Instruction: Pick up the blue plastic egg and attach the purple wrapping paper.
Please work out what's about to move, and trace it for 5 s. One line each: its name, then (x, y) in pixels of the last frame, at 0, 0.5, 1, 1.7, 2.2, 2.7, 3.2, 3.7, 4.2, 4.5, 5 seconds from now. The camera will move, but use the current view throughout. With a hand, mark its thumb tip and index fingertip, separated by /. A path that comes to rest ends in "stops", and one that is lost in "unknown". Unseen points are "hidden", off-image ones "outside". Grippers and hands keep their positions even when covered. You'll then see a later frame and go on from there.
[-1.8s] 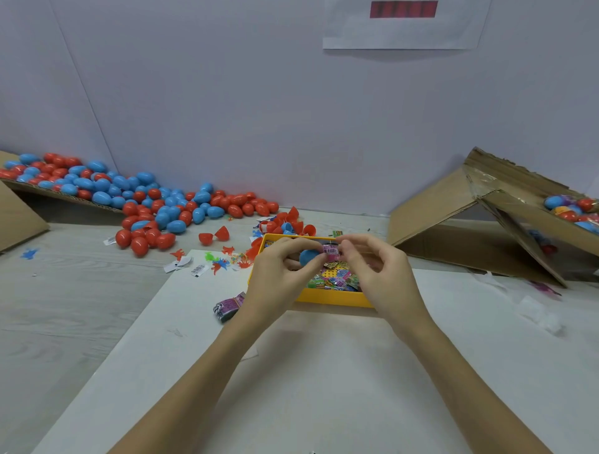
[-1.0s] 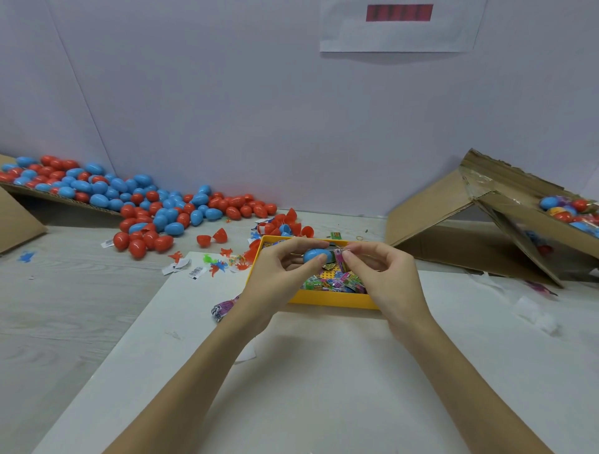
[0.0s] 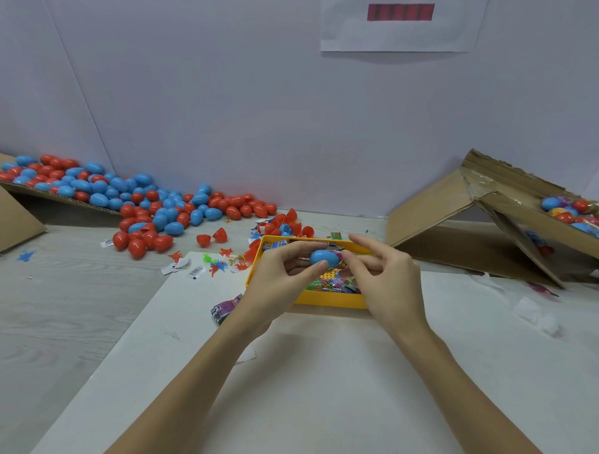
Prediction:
blue plastic egg: (325, 258) (323, 259) (324, 259) (327, 250) (327, 253) (331, 247) (329, 251) (330, 254) (332, 257) (331, 259) (338, 263)
left hand: (327, 262)/(326, 241) (327, 261)/(326, 241) (328, 256)/(326, 245) (335, 267)/(327, 232) (332, 267)/(329, 221) (324, 251)/(331, 223) (317, 248)/(328, 232) (317, 251)/(326, 235) (320, 251)/(330, 237) (321, 251)/(333, 240) (325, 252)/(337, 247)
right hand: (346, 249)/(354, 227) (342, 251)/(346, 234) (340, 253)/(346, 234) (339, 251)/(339, 243) (342, 252)/(335, 248) (338, 246)/(325, 248) (330, 248)/(318, 255) (332, 248)/(318, 252) (332, 248)/(318, 251) (331, 247)/(315, 251) (333, 244)/(318, 256)

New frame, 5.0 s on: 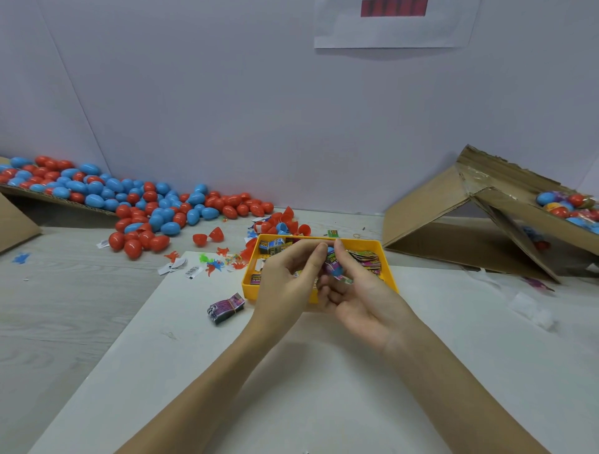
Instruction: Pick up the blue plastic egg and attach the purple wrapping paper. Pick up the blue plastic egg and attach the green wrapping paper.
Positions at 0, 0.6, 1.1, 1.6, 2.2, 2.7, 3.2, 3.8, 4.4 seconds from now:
blue plastic egg: (332, 260) (327, 251) (325, 249) (321, 253) (350, 230) (545, 196) stops
purple wrapper sleeve: (332, 264) (328, 253) (326, 251) (321, 254) (350, 231) (545, 196) stops
left hand: (321, 250)/(332, 244) (320, 248)/(321, 233) (312, 243)/(319, 228) (311, 245)/(317, 233) (300, 241)/(308, 234) (298, 262)/(297, 257) (266, 218)/(266, 215) (227, 217)/(216, 205) (265, 223)/(264, 209)
right hand: (328, 242)/(313, 254) (333, 247)/(324, 244) (332, 252)/(330, 240) (329, 249)/(324, 244) (359, 227)/(348, 231) (367, 243)/(351, 245) (359, 249)/(345, 252) stops

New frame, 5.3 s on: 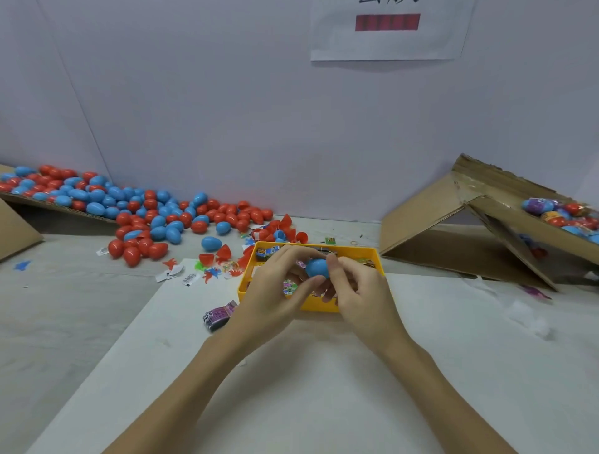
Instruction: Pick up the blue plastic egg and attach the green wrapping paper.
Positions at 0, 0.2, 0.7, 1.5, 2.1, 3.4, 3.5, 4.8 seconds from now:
blue plastic egg: (318, 269) (310, 266) (286, 252) (270, 266) (282, 268) (314, 263) stops
green wrapper sleeve: hidden hidden (313, 285) (306, 267) (304, 263) (323, 254) (323, 254) (325, 262)
left hand: (321, 277)/(323, 255) (312, 266)/(317, 247) (278, 239)/(289, 240) (303, 252)/(298, 255) (305, 277)/(308, 270) (313, 269)/(313, 248) (314, 265)/(313, 247) (316, 274)/(318, 236)
right hand: (329, 259)/(316, 269) (322, 264)/(320, 260) (312, 284)/(306, 296) (319, 270)/(311, 265) (312, 274)/(317, 244) (330, 259)/(328, 254) (330, 259)/(328, 253) (326, 258)/(312, 256)

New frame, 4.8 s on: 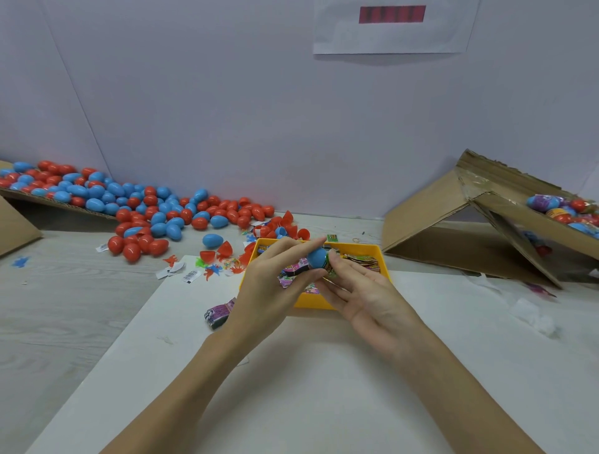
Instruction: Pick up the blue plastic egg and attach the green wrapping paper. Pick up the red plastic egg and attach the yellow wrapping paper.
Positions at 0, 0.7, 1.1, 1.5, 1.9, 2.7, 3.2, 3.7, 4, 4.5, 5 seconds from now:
green wrapper sleeve: (328, 259) (327, 266) (326, 267) (324, 267) (333, 255) (319, 259) (321, 262) (313, 259) (317, 260) (322, 258) (331, 256)
left hand: (320, 271)/(321, 233) (318, 260)/(326, 239) (313, 258)/(322, 239) (312, 257)/(323, 244) (305, 249)/(316, 240) (324, 273)/(312, 246) (320, 271)/(317, 243) (312, 271)/(318, 239) (309, 252)/(311, 237) (317, 266)/(321, 242) (308, 258)/(310, 239)
right hand: (329, 255)/(315, 253) (328, 251)/(302, 256) (326, 249)/(300, 257) (326, 249)/(298, 258) (326, 251)/(323, 243) (329, 248)/(305, 255) (331, 250)/(298, 261) (325, 252)/(312, 260) (324, 267)/(325, 252) (328, 262)/(324, 256) (339, 254)/(328, 257)

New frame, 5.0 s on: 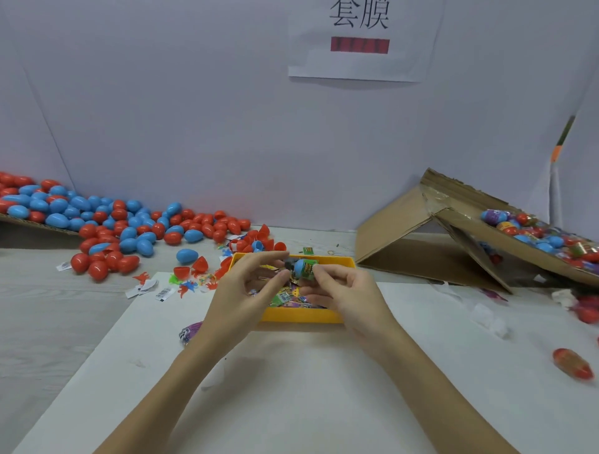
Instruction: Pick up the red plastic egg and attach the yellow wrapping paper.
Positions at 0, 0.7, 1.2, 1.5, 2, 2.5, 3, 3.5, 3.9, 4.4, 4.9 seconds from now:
blue plastic egg: (305, 270) (494, 222) stops
green wrapper sleeve: (308, 270) (493, 221) stops
red plastic egg: hidden hidden hidden (245, 234) (285, 281) (292, 274) (273, 263) (283, 272) (283, 275) (274, 276) (283, 269)
yellow-green wrapper sleeve: hidden hidden hidden hidden hidden hidden hidden (328, 291) (325, 280) (302, 276) (303, 284)
left hand: (286, 273)/(287, 254) (272, 276)/(264, 264) (230, 229)/(228, 238) (259, 242)/(259, 234) (294, 292)/(286, 268) (295, 278)/(296, 258) (275, 266)/(278, 253) (286, 274)/(288, 258) (287, 278)/(287, 260) (299, 276)/(295, 267) (293, 281)/(298, 273)
right hand: (315, 268)/(304, 271) (330, 262)/(315, 262) (334, 262)/(319, 260) (334, 263)/(318, 261) (288, 280)/(283, 266) (303, 271)/(300, 266) (328, 287)/(324, 280) (329, 286)/(328, 290) (331, 274)/(328, 275) (310, 271)/(307, 268) (308, 263)/(297, 283)

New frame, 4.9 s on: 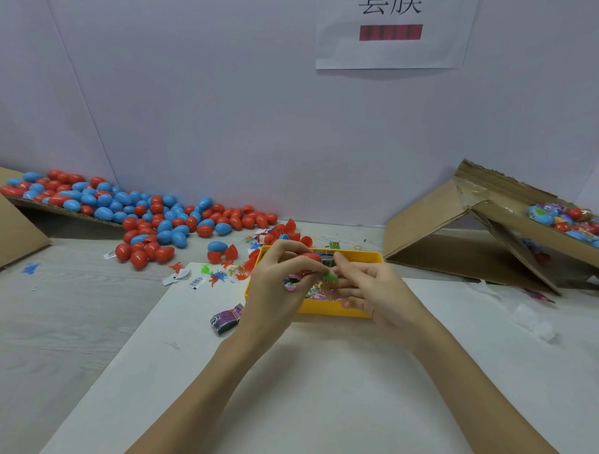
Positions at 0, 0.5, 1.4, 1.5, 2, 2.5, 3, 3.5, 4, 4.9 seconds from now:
red plastic egg: (310, 261) (318, 263) (318, 268) (317, 268) (319, 265) (322, 268) (321, 260) stops
yellow-green wrapper sleeve: (329, 276) (341, 262) (336, 269) (336, 270) (331, 259) (333, 258) (334, 255) (334, 265) (333, 275) (331, 274)
left hand: (319, 273)/(324, 265) (323, 275)/(315, 248) (320, 271)/(319, 252) (320, 272)/(319, 251) (322, 271)/(319, 254) (325, 274)/(322, 255) (327, 272)/(319, 248) (329, 277)/(323, 235) (319, 264)/(323, 237) (322, 264)/(332, 246)
right hand: (334, 255)/(324, 276) (348, 255)/(345, 258) (343, 256)/(337, 269) (342, 257)/(336, 273) (333, 260)/(331, 251) (333, 256)/(334, 250) (333, 252)/(330, 252) (333, 254)/(323, 257) (325, 250)/(313, 256) (328, 249)/(305, 267)

